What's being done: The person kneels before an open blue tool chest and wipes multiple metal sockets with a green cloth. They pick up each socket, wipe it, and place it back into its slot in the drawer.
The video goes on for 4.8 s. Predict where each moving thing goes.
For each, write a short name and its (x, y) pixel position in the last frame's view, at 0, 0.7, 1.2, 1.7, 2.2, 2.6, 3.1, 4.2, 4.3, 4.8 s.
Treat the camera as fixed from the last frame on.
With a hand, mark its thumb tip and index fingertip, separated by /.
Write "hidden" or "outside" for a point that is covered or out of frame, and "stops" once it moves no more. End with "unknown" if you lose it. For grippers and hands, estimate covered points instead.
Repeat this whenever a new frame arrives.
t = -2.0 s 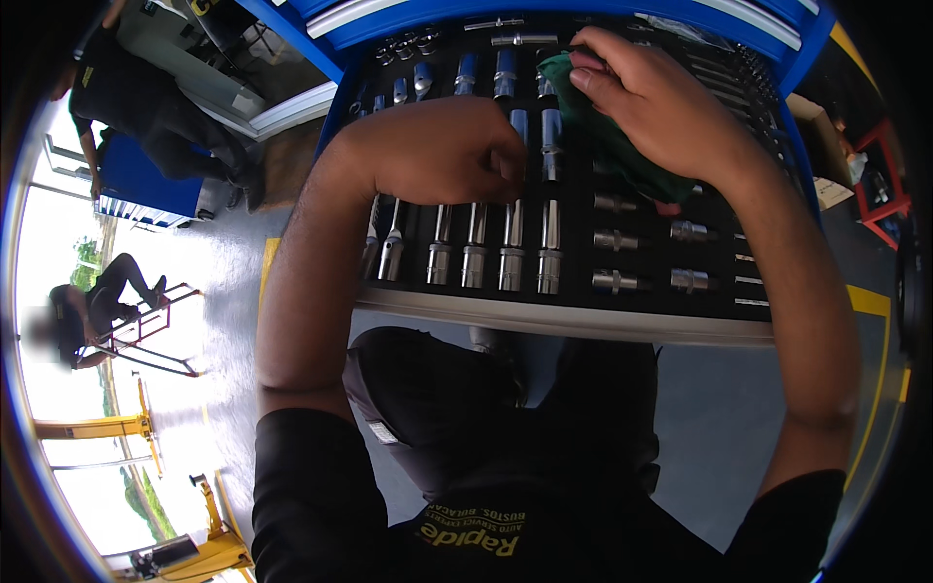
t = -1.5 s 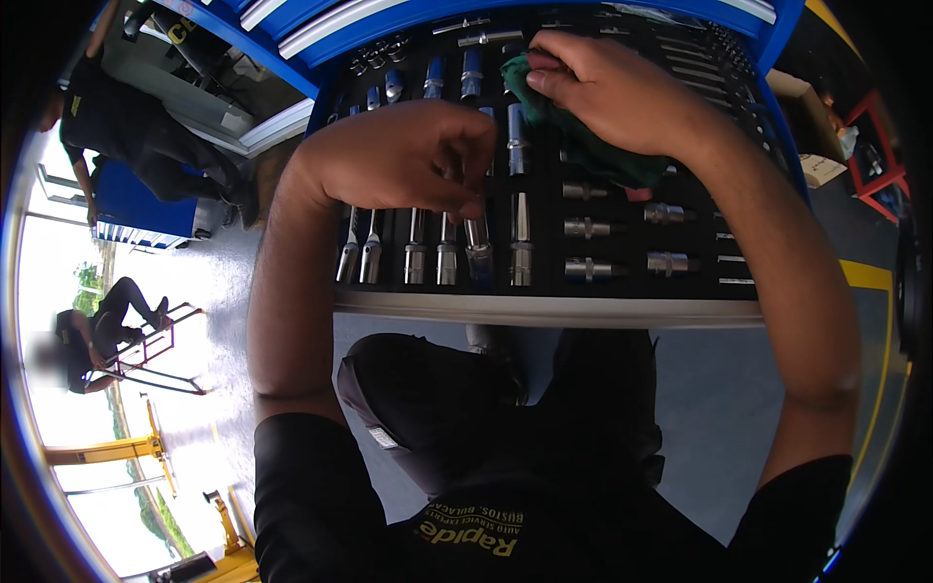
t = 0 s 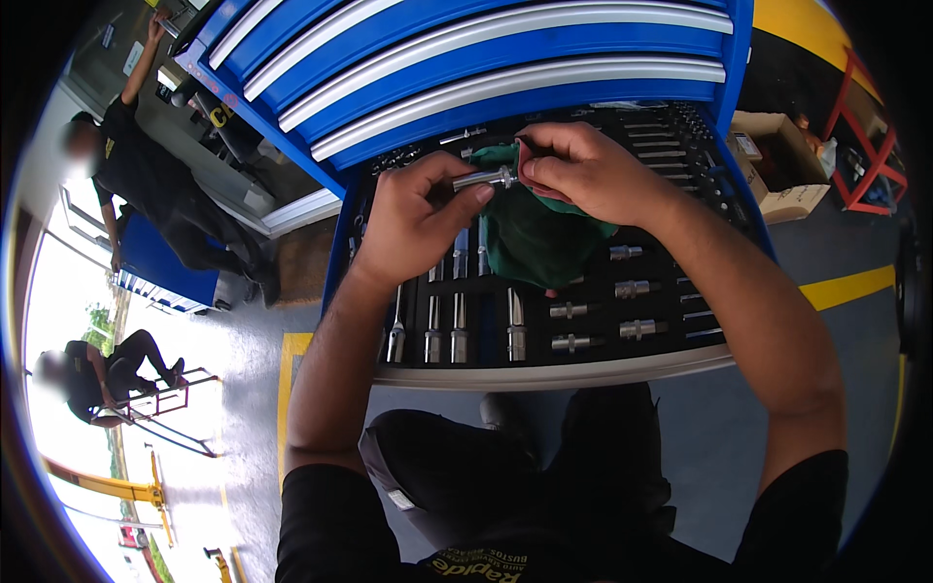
green cleaning cloth: (539, 230) (550, 239) (559, 241) (554, 241) (556, 240) (554, 238) (553, 239) (534, 248) (536, 241) (519, 231)
long chrome socket: (488, 179) (497, 191) (500, 191) (498, 191) (505, 191) (499, 189) (499, 191) (459, 196) (458, 191) hidden
left hand: (485, 192)/(476, 185) (491, 204)/(482, 188) (500, 208)/(490, 186) (499, 203)/(493, 184) (498, 197)/(487, 195) (500, 196)/(486, 185) (503, 192)/(485, 188) (461, 190)/(454, 188) (451, 176)/(446, 189) (452, 174)/(443, 183)
right hand: (524, 166)/(516, 172) (527, 191)/(521, 189) (530, 184)/(533, 194) (517, 181)/(522, 196) (521, 179)/(519, 189) (525, 181)/(522, 189) (522, 180)/(519, 187) (496, 187)/(500, 185) (494, 182)/(498, 178) (492, 180)/(498, 176)

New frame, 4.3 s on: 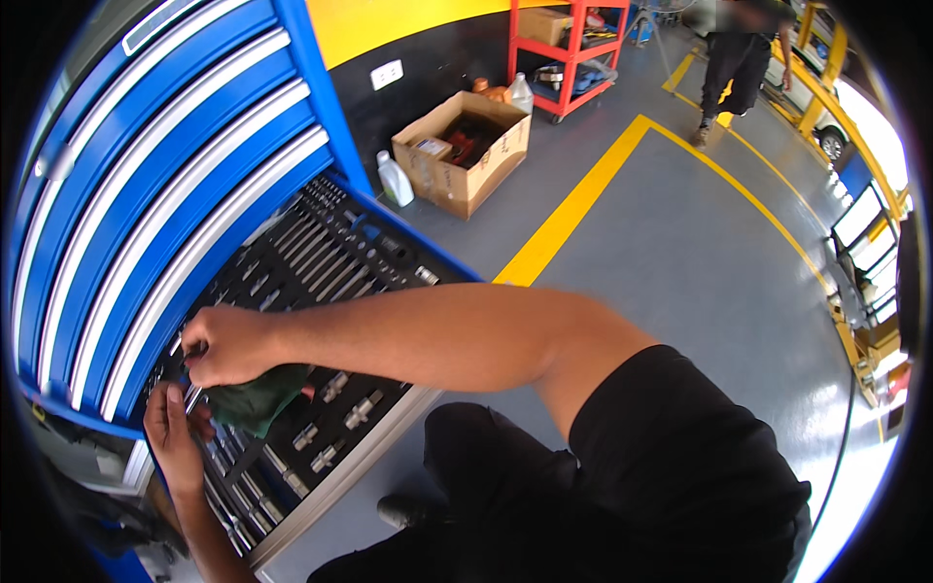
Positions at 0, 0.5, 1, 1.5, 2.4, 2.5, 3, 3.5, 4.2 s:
green cleaning cloth: (258, 398) (247, 396) (249, 393) (253, 378) (250, 377) (250, 383) (254, 379) (248, 367) (278, 325)
long chrome socket: (191, 396) hidden hidden hidden (204, 363) (207, 367) (206, 367) (205, 346) (216, 319)
left hand: (179, 390)/(184, 400) (181, 385)/(182, 395) (185, 387)/(188, 382) (188, 380)/(183, 374) (193, 376)/(193, 373) (192, 374)/(203, 379) (200, 380)/(199, 383) (194, 355)/(191, 363) (204, 321)/(208, 337)
right hand: (198, 379)/(204, 370) (202, 375)/(206, 366) (200, 375)/(203, 363) (199, 368)/(197, 357) (207, 354)/(210, 347) (210, 354)/(215, 350) (210, 346)/(213, 349) (206, 332)/(213, 329) (237, 287)/(232, 286)

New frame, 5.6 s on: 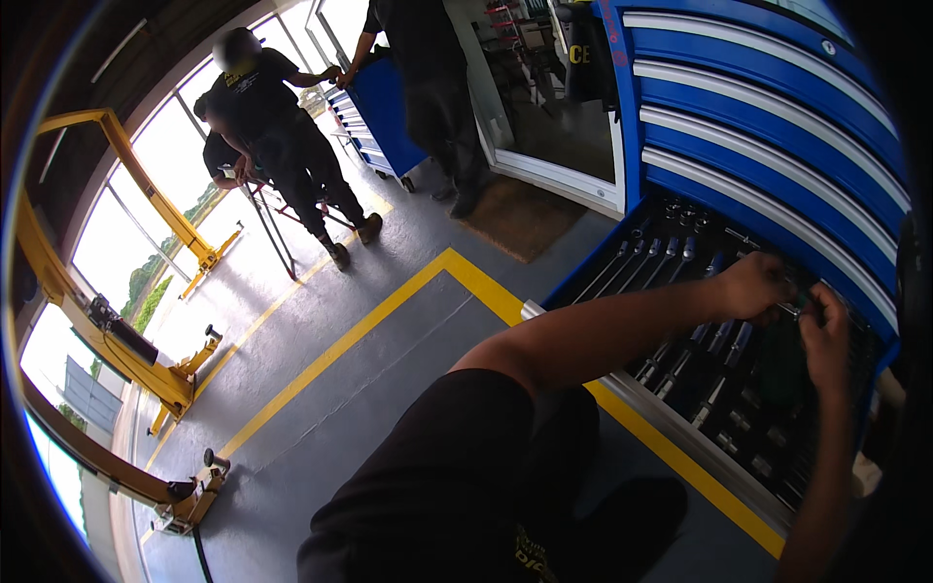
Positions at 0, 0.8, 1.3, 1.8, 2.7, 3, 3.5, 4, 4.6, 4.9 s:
green cleaning cloth: (781, 364) (781, 357) (782, 358) (788, 363) (804, 373) (787, 365) (792, 367) (796, 362) (795, 365) (792, 372)
long chrome socket: (790, 308) (796, 303) (791, 301) (796, 305) (816, 311) (795, 308) (804, 314) (803, 310) (797, 307) (805, 311)
left hand: (796, 291)/(782, 298) (793, 293)/(781, 288) (788, 293)/(783, 288) (789, 302)/(786, 292) (801, 305)/(791, 294) (795, 299)/(781, 299) (797, 307)/(785, 298) (798, 307)/(789, 295) (795, 319)/(787, 301) (798, 317)/(790, 304)

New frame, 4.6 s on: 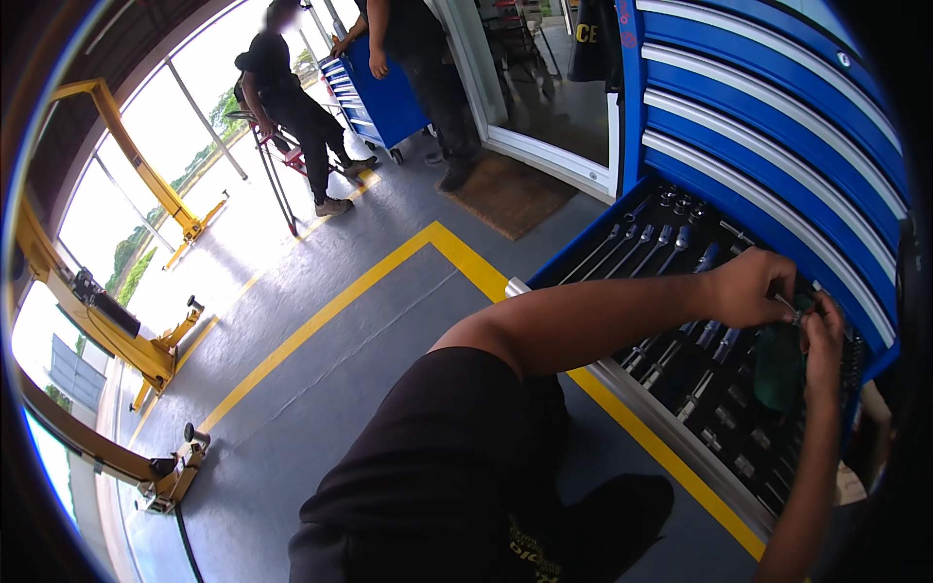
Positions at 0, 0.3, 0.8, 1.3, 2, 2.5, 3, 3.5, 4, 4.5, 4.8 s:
green cleaning cloth: (780, 367) (778, 374) (782, 350) (784, 338) (793, 311) (768, 331) (763, 323) (759, 343) (767, 287) (762, 296) (768, 301)
left hand: (786, 321)/(778, 302) (789, 320)/(781, 305) (774, 322)/(776, 301) (785, 288)/(778, 280) (804, 268)/(805, 282) (792, 299)/(783, 296) (785, 290)/(776, 281) (791, 311)/(777, 296) (783, 237)/(782, 245) (788, 247)/(783, 246) (789, 252)/(785, 246)
right hand: (809, 313)/(809, 293) (807, 312)/(802, 303) (822, 299)/(811, 309) (789, 311)/(792, 281) (807, 292)/(809, 265) (807, 295)/(802, 271) (814, 291)/(803, 276) (811, 291)/(800, 286) (783, 287)/(750, 281) (774, 292)/(757, 284) (786, 286)/(765, 283)

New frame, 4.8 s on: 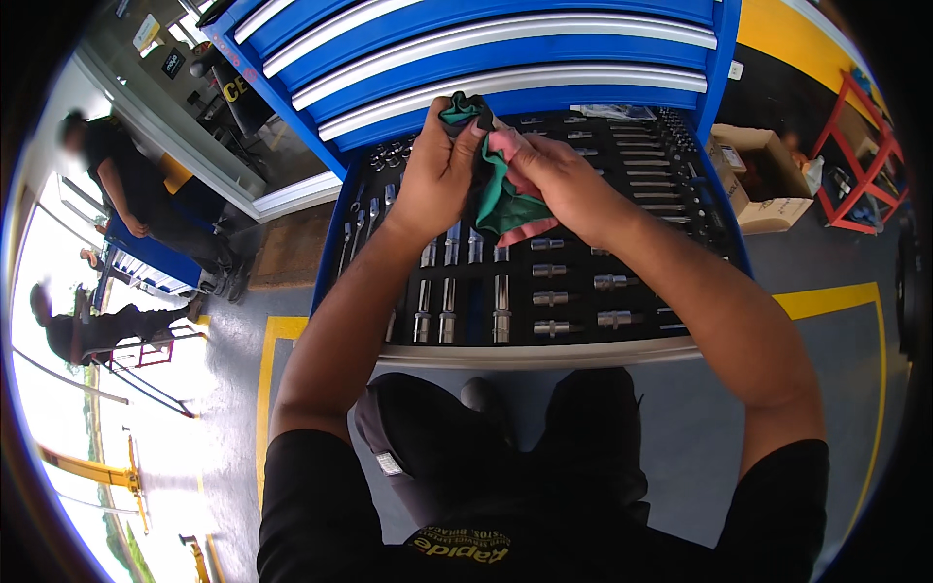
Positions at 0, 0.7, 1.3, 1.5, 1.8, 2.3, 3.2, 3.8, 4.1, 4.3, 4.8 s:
green cleaning cloth: (500, 175) (533, 177) (532, 173) (506, 145) (549, 161) (536, 145) (524, 152) (529, 162) (537, 167) (521, 156) (539, 198)
left hand: (479, 118)/(480, 114) (515, 141)/(496, 112) (502, 125)/(503, 115) (477, 125)/(483, 103) (512, 122)/(509, 116) (518, 117)/(513, 110) (510, 129)/(504, 120) (512, 129)/(508, 123) (510, 125)/(508, 117) (498, 130)/(499, 128) (513, 154)/(513, 132)
right hand: (503, 148)/(489, 161) (540, 115)/(509, 162) (540, 119)/(511, 143) (509, 170)/(506, 152) (542, 137)/(530, 139) (557, 133)/(551, 113) (539, 157)/(532, 125) (540, 156)/(536, 128) (545, 149)/(537, 128) (541, 163)/(527, 131) (542, 140)/(533, 124)

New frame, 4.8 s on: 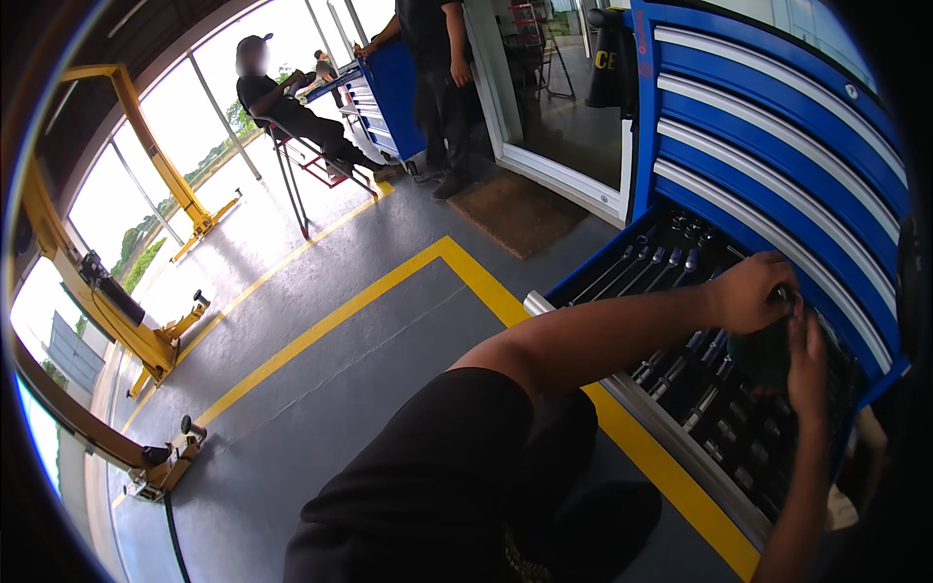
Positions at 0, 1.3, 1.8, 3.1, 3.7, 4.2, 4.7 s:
green cleaning cloth: (762, 354) (775, 364) (777, 363) (779, 358) (781, 345) (688, 379) (806, 349)
long chrome socket: hidden (706, 385) (692, 387) (682, 401) stops
left hand: (780, 313)/(791, 298) (732, 367)/(725, 359) (720, 373)/(713, 368) (702, 375)/(696, 366) (743, 290)/(734, 281) (753, 293)/(741, 283) (741, 343)/(735, 335)
right hand: (798, 318)/(795, 299) (799, 337)/(803, 352) (799, 344)/(804, 364) (799, 348)/(797, 359) (788, 350)/(786, 325) (710, 417)/(692, 418) (827, 325)/(824, 319)

